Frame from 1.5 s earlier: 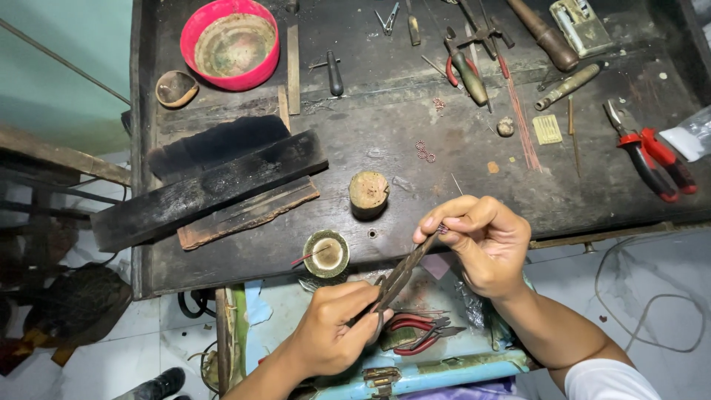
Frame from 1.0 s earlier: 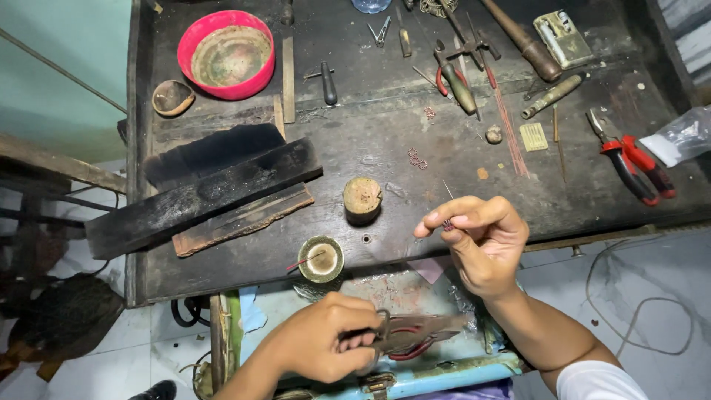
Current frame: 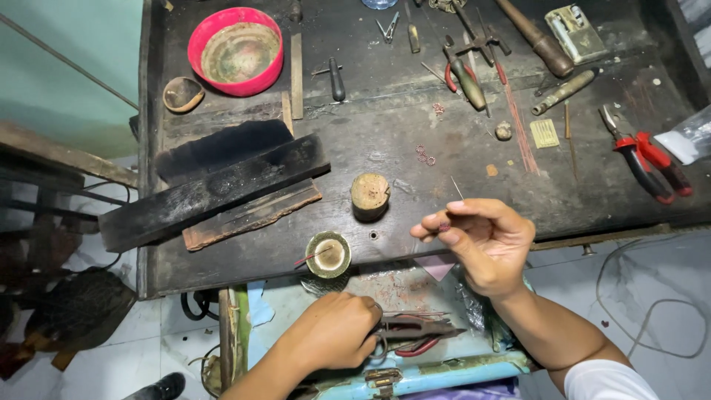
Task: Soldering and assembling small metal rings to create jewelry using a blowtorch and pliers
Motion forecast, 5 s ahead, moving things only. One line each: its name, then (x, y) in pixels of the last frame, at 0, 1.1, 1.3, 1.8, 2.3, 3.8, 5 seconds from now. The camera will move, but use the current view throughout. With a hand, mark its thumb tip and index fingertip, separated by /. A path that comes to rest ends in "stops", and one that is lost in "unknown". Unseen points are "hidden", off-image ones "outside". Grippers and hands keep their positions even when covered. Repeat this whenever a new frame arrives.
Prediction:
dark metal scissors: (405, 330) (411, 292) (405, 287) (399, 284) (388, 280) hidden hidden
small copper ring cluster: (443, 228) (417, 233) stops
thin copper wire: (458, 190) (458, 190) (458, 190) (458, 190) (483, 246) (419, 256) (435, 285)
small dark-handled pliers: hidden hidden hidden hidden hidden (384, 262) (382, 282)
left hand: (373, 336)/(362, 329) (398, 311)/(386, 302) (394, 309)/(385, 297) (390, 296)/(385, 291) (437, 341)/(430, 321) (381, 278)/(383, 247) (383, 294)/(381, 264)
right hand: (446, 235)/(454, 211) (419, 238)/(423, 227) (460, 242)/(464, 221) (490, 249)/(473, 252) (516, 212)/(561, 200) (407, 259)/(421, 264) (396, 280)/(400, 277)

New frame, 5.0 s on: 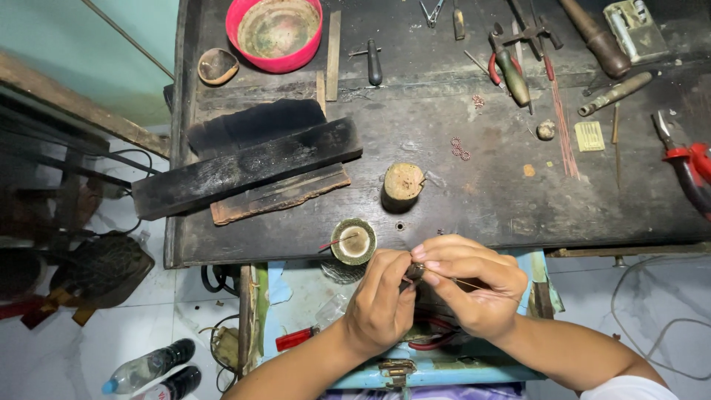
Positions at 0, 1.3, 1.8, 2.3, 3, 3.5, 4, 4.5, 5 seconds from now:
thin copper wire: (464, 283) (466, 296) (468, 300) (469, 304) (472, 329) (467, 328) (463, 328) (459, 329) (464, 338)
small dark-handled pliers: (411, 274) (411, 283) (412, 286) (412, 290) (408, 313) (406, 330) (404, 336) (402, 338) (401, 344)
left hand: (411, 287)/(411, 256) (408, 289)/(411, 265) (407, 297)/(413, 268) (409, 298)/(413, 273) (414, 316)/(419, 297) (426, 332)/(415, 327) (421, 333)/(418, 330) (420, 336)/(398, 328) (422, 343)/(408, 338)
right hand: (427, 274)/(430, 272) (424, 285)/(428, 283) (425, 287)/(428, 284) (423, 292)/(429, 288) (425, 323)/(427, 313) (426, 346)/(418, 307) (414, 343)/(408, 309) (415, 346)/(417, 338) (418, 357)/(420, 349)

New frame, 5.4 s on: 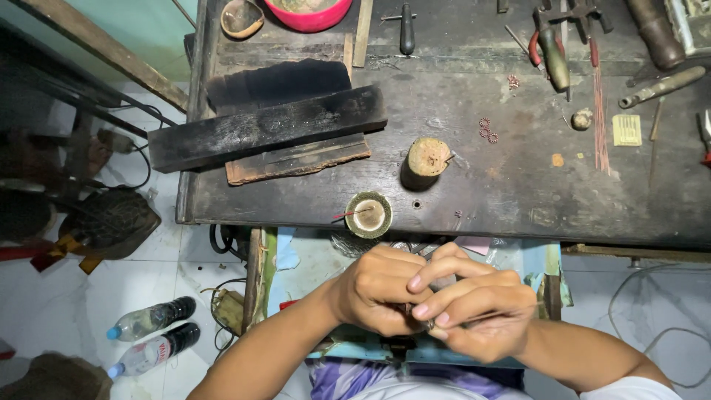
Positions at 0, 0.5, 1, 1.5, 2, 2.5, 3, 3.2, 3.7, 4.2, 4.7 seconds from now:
small copper ring cluster: (458, 213) (458, 213) (458, 213) (458, 213) (458, 213) (458, 213) (458, 213) (458, 213) (458, 213) (453, 208) (434, 244)
thin copper wire: (483, 318) (485, 285) (477, 275) (474, 273) (470, 272) (476, 195) hidden hidden hidden hidden (419, 240)
small dark-handled pliers: (416, 318) (413, 279) (413, 277) (411, 276) (411, 273) (457, 306) (455, 289) stops
left hand: (433, 315)/(428, 310) (435, 288)/(440, 275) (434, 285)/(436, 286) (431, 284)/(436, 286) (428, 281)/(439, 278) (467, 307)/(465, 295) (411, 252)/(425, 240) (403, 256)/(417, 247) (400, 223)/(407, 224) (408, 221)/(416, 219) (419, 246)/(418, 245)
right hand: (430, 330)/(437, 325) (440, 284)/(445, 277) (438, 279)/(441, 268) (434, 273)/(438, 272) (431, 272)/(437, 271) (484, 190)/(477, 188) (444, 250)/(440, 227) (451, 245)/(457, 221) (479, 222)/(471, 201) (458, 213)/(451, 198) (437, 245)/(438, 234)

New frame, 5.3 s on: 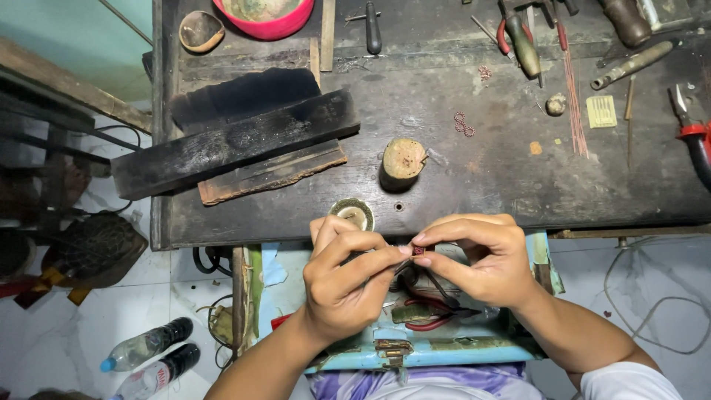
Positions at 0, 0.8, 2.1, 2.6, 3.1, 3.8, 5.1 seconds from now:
small copper ring cluster: (419, 251) (418, 249) (415, 246) (414, 249) (410, 255) (411, 256) (457, 216)
thin copper wire: (400, 264) (400, 263) hidden hidden hidden hidden (431, 209)
left hand: (395, 250)/(408, 251) (397, 249)/(409, 247) (396, 245)/(411, 242) (390, 271)/(407, 247) (395, 264)/(403, 256) (391, 262)/(404, 254) (430, 290)/(436, 283)
right hand: (417, 255)/(419, 243) (415, 254)/(420, 243) (421, 246)/(418, 243) (419, 250)/(417, 247) (413, 260)/(413, 251) (416, 261)/(416, 252) (460, 221)/(461, 213)

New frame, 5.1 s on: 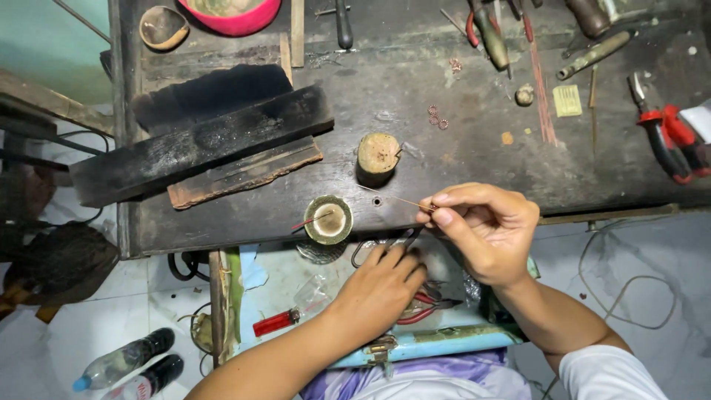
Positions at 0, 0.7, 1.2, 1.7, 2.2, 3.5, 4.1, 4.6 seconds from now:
small copper ring cluster: (432, 208) (448, 224) (435, 238) (411, 238) (409, 241) stops
thin copper wire: (407, 202) (418, 220) (397, 232) (368, 228) (364, 230) (363, 238) stops
small dark-handled pliers: hidden (427, 284) (398, 254) (392, 256) stops
left hand: (412, 283)/(418, 276) (410, 287)/(405, 288) (395, 275)/(397, 236) (396, 275)/(394, 231) (397, 276)/(393, 234) stops
right hand: (436, 212)/(437, 204) (454, 228)/(451, 222) (441, 241)/(440, 234) (419, 241)/(420, 235) (418, 244)/(418, 238) stops

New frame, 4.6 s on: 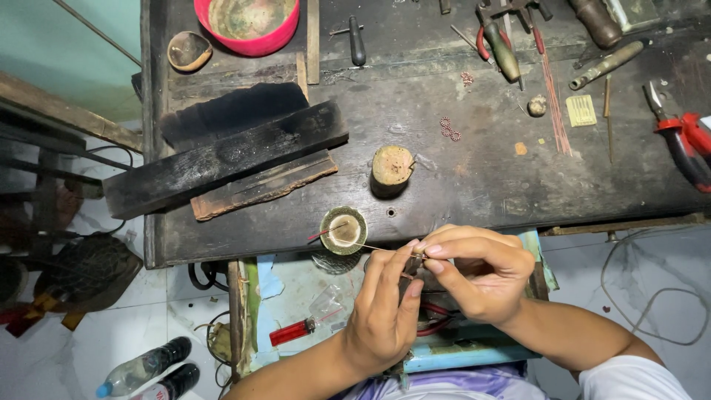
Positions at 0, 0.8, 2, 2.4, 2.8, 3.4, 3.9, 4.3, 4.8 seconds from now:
small copper ring cluster: (422, 256) (423, 255) (407, 217) (419, 220) stops
thin copper wire: (378, 249) (377, 247) (369, 232) (353, 225) (360, 248) (354, 264) (379, 287) (395, 287) (422, 259)
small dark-handled pliers: (409, 270) (408, 269) (390, 257) (383, 254) (393, 269) (387, 293) (393, 325) (399, 330) (402, 301)
left hand: (414, 286)/(410, 246) (414, 285)/(410, 245) (401, 267)/(400, 246) (394, 255)/(395, 245) (397, 264)/(400, 266) (413, 293)/(403, 283) (402, 311)/(409, 310) (412, 319)/(407, 322) (413, 321)/(421, 290)
right hand: (432, 259)/(433, 253) (432, 258)/(433, 252) (412, 226)/(411, 216) (420, 225)/(419, 216) (414, 272)/(420, 244) (411, 292)/(415, 278) (408, 340)/(419, 314) (414, 344)/(421, 327) (424, 303)/(434, 292)

